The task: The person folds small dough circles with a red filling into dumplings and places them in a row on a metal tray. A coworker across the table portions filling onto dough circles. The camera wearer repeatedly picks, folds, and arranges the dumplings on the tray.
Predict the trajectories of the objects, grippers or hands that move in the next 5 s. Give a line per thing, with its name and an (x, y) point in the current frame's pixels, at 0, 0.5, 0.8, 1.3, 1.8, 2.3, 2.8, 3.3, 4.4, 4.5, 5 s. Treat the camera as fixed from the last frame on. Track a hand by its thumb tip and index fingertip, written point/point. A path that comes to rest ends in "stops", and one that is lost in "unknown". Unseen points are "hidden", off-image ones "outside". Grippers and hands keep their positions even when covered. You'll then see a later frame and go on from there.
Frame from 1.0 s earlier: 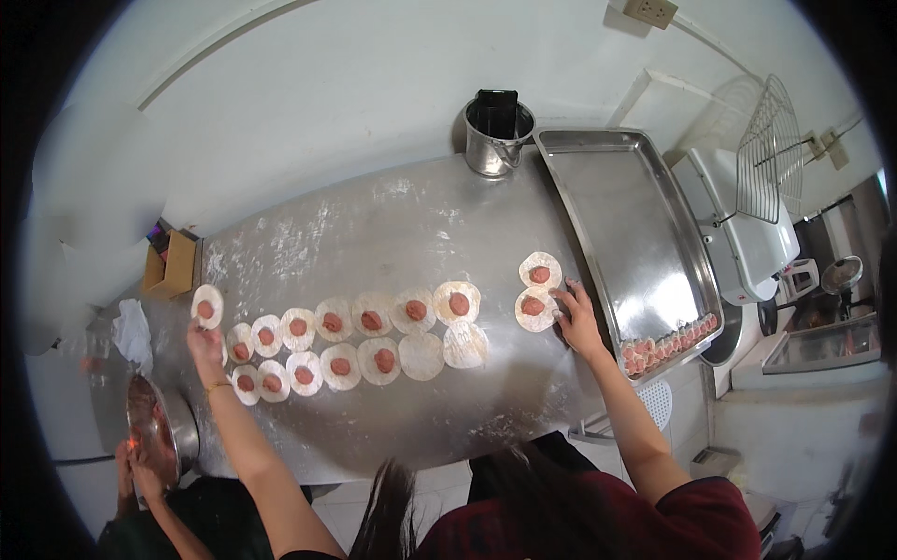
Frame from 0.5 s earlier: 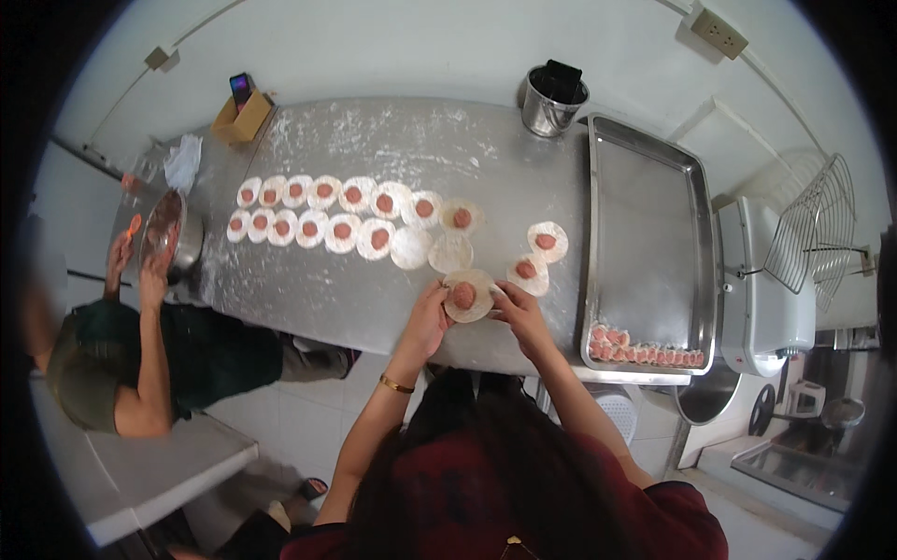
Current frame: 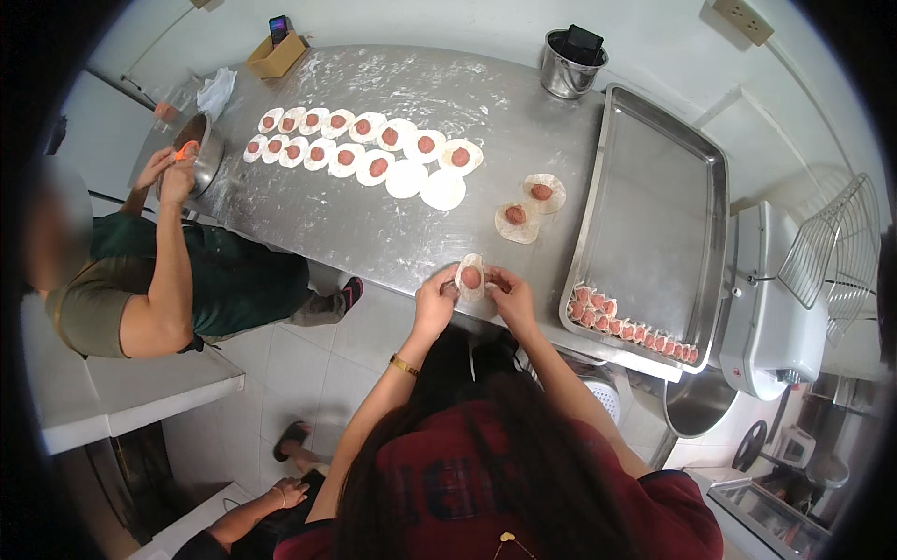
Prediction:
dough circle with red filling: (471, 277) (476, 276) (477, 275) (481, 281) (485, 292) (488, 290) (492, 287) (496, 285) (493, 276) (482, 274) (623, 297)
left hand: (451, 284)/(456, 269) (464, 282)/(461, 275) (463, 285)/(460, 276) (478, 292)/(475, 277) (484, 301)/(475, 286) (486, 299)/(480, 282) (489, 298)/(486, 283) (486, 291)/(486, 274) (487, 285)/(490, 269) (479, 281)/(482, 266) (497, 240)/(486, 231)
right hand: (487, 285)/(483, 270) (485, 284)/(484, 271) (489, 282)/(490, 265) (497, 290)/(489, 268) (501, 297)/(492, 279) (504, 299)/(494, 283) (503, 295)/(496, 275) (509, 290)/(507, 271) (505, 285)/(500, 271) (504, 287)/(495, 269) (627, 307)/(625, 288)

